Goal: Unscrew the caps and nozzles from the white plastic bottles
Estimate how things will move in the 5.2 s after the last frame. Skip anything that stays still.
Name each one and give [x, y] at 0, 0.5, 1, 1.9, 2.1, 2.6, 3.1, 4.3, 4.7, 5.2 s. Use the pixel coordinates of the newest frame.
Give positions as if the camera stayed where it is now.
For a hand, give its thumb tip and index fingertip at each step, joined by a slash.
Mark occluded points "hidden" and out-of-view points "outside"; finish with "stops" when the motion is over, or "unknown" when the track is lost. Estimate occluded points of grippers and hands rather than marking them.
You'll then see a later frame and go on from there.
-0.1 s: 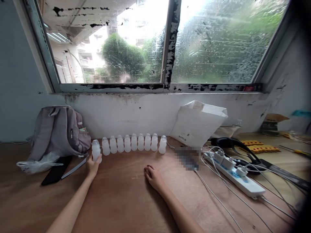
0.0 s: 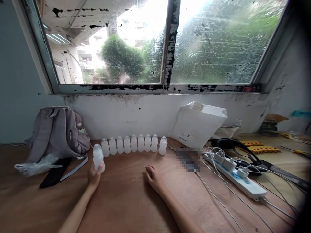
white plastic bottle: [99, 161] [132, 194] [126, 201] [122, 192] [123, 193] [122, 191] [122, 191] [130, 203] [124, 194] [124, 193]
clear bottle cap: [97, 148] [143, 180] [142, 185] [152, 154] [150, 154] [147, 154] [156, 159] [158, 162] stops
white screw collar ring: [98, 153] [139, 186] [138, 189] [130, 175] [130, 176] [129, 174] [128, 175] [139, 185] [132, 176] [132, 176]
clear silicone nozzle: hidden hidden hidden [133, 170] [134, 170] [131, 169] [131, 170] [142, 179] [135, 171] [135, 170]
left hand: [103, 162]/[102, 161] [133, 201]/[132, 197] [128, 198]/[134, 206] [121, 184]/[131, 190] [122, 184]/[133, 189] [122, 183]/[132, 187] [123, 184]/[132, 187] [133, 195]/[139, 200] [125, 187]/[132, 192] [125, 185]/[132, 191]
right hand: [147, 171]/[145, 169] [139, 176]/[139, 179] [141, 177]/[147, 188] [160, 156]/[164, 153] [152, 153]/[156, 149] [146, 157]/[149, 149] [155, 159]/[157, 156] [133, 179]/[139, 184] [140, 172]/[138, 172] [138, 175]/[138, 173]

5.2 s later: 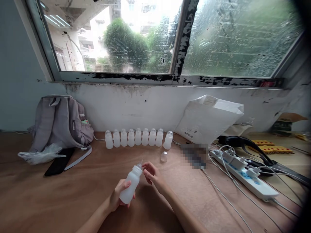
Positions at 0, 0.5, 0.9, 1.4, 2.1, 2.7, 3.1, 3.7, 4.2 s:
white plastic bottle: [129, 187] [129, 182] [100, 148] [100, 144] stops
white screw collar ring: [137, 170] [146, 165] [144, 167] [143, 169] [136, 175] [137, 180] [136, 177] [120, 163] [118, 157]
clear silicone nozzle: [140, 165] [149, 164] [147, 167] [146, 167] [140, 175] [140, 179] [140, 178] [140, 157] [138, 159]
left hand: [130, 179]/[137, 185] [131, 179]/[135, 180] [108, 152]/[103, 149] [104, 146]/[96, 142] [138, 181]/[139, 170] [136, 185]/[140, 173] [136, 184]/[138, 172] [121, 165]/[121, 164] [117, 159]/[119, 158]
right hand: [143, 170]/[143, 168] [149, 166]/[145, 163] [146, 167]/[143, 165] [144, 170]/[142, 165] [139, 175]/[139, 173] [139, 177]/[140, 177] [139, 177]/[139, 175] [142, 159]/[140, 157] [139, 160]/[137, 157]

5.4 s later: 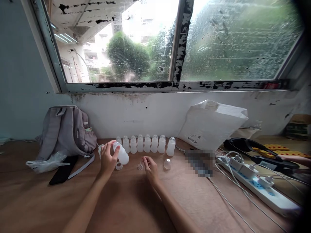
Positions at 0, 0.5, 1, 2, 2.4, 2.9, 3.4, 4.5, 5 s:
white plastic bottle: [122, 155] [135, 175] [143, 181] [137, 196] [139, 198] [136, 207] [139, 191] stops
clear bottle cap: [115, 145] [138, 165] [146, 168] [147, 174] [146, 172] [155, 155] [163, 162] stops
white screw collar ring: [117, 148] [137, 168] [145, 173] [145, 180] [145, 180] [146, 188] [141, 174] [139, 176] [138, 173]
clear silicone nozzle: hidden hidden hidden hidden hidden [149, 183] [141, 168] hidden [138, 168]
left hand: [119, 147]/[117, 142] [138, 167]/[133, 160] [148, 181]/[146, 177] [139, 175]/[150, 187] [141, 175]/[151, 187] [142, 178]/[153, 195] [136, 173]/[147, 177] [146, 192]/[145, 187] [142, 192]/[145, 187]
right hand: [145, 159]/[142, 159] [137, 166]/[136, 162] [142, 162]/[146, 171] [141, 162]/[150, 171] [140, 168]/[148, 175] [155, 151]/[155, 156] [162, 163]/[160, 159] [133, 174]/[132, 172] [138, 176]/[134, 165]

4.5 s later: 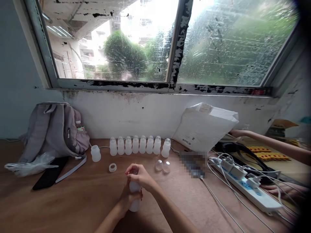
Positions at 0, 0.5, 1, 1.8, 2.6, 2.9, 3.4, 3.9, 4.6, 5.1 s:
white plastic bottle: [135, 197] [133, 195] [132, 193] [137, 183] [133, 181] [112, 157] [106, 150] stops
white screw collar ring: [134, 179] [133, 176] [133, 174] [143, 163] [145, 166] [145, 166] [145, 167] [146, 171] [136, 177] [132, 181]
clear silicone nozzle: hidden [133, 170] [134, 168] [145, 158] [146, 161] [145, 161] [146, 162] [147, 166] [138, 174] [135, 178]
left hand: [140, 195]/[140, 190] [136, 195]/[140, 190] [137, 193]/[140, 188] [139, 186]/[140, 179] [132, 183]/[133, 178] [113, 157]/[111, 153] [106, 147]/[105, 146] [106, 147]/[105, 142] [137, 182]/[133, 169] [138, 185]/[135, 176]
right hand: [127, 177]/[127, 174] [133, 179]/[128, 167] [134, 165]/[135, 167] [145, 156]/[143, 156] [146, 159]/[144, 160] [146, 159]/[144, 161] [147, 161]/[145, 163] [147, 165]/[145, 167] [137, 175]/[138, 174] [135, 179]/[135, 180]

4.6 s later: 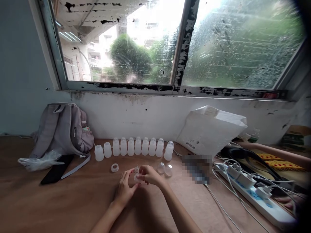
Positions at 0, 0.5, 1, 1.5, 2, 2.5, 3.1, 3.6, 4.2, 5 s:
white screw collar ring: [138, 178] [133, 182] [128, 178] [123, 169] [118, 167] [118, 168] [117, 168] hidden hidden [115, 169]
white screw collar ring: [116, 142] [116, 142] [116, 142] [116, 142] [116, 142] [116, 142] [116, 142] [116, 142] [116, 142] [125, 154]
clear silicone nozzle: [139, 175] [136, 179] [140, 167] [142, 169] [141, 169] [138, 169] stops
left hand: [138, 183]/[135, 170] [139, 186]/[136, 177] [131, 179]/[130, 174] [123, 171]/[123, 164] [119, 170]/[118, 165] [119, 169]/[117, 164] [118, 170]/[118, 166] [117, 170]/[118, 165] [117, 169]/[117, 164] [118, 147]/[118, 142]
right hand: [139, 177]/[140, 175] [136, 181]/[136, 181] [142, 165]/[141, 167] [143, 171]/[142, 168] [143, 170]/[141, 168] [139, 171]/[138, 166] [140, 170]/[137, 167] [139, 171]/[138, 168] [139, 171]/[138, 167] [143, 166]/[141, 165]

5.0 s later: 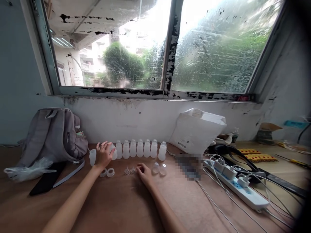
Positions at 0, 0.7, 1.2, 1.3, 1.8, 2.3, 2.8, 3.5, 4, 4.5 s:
white plastic bottle: [113, 153] [128, 176] [130, 184] [130, 185] [128, 195] [129, 185] [126, 185] [122, 192] [126, 193] [130, 190]
clear bottle cap: [110, 144] [131, 164] [136, 170] [136, 169] [141, 165] [150, 159] [150, 162] [151, 166] stops
white screw collar ring: [120, 156] [130, 168] [135, 174] [134, 175] [136, 178] [132, 169] [126, 171] [125, 172] [131, 173] [136, 165]
clear silicone nozzle: hidden hidden hidden hidden [138, 173] [133, 163] [127, 165] [126, 165] [132, 167] [138, 161]
left hand: [113, 149]/[113, 145] [132, 182]/[127, 167] [133, 187]/[132, 174] [135, 190]/[134, 177] [127, 189]/[139, 188] [126, 177]/[135, 178] [132, 183]/[130, 180] [122, 190]/[128, 189] [127, 185]/[134, 188] [129, 185]/[135, 184]
right hand: [138, 167]/[137, 166] [141, 164]/[139, 165] [138, 163]/[135, 167] [133, 164]/[136, 171] [142, 156]/[142, 163] [149, 160]/[150, 156] [139, 164]/[139, 158] [131, 171]/[128, 167] [133, 163]/[133, 166] [140, 158]/[137, 158]

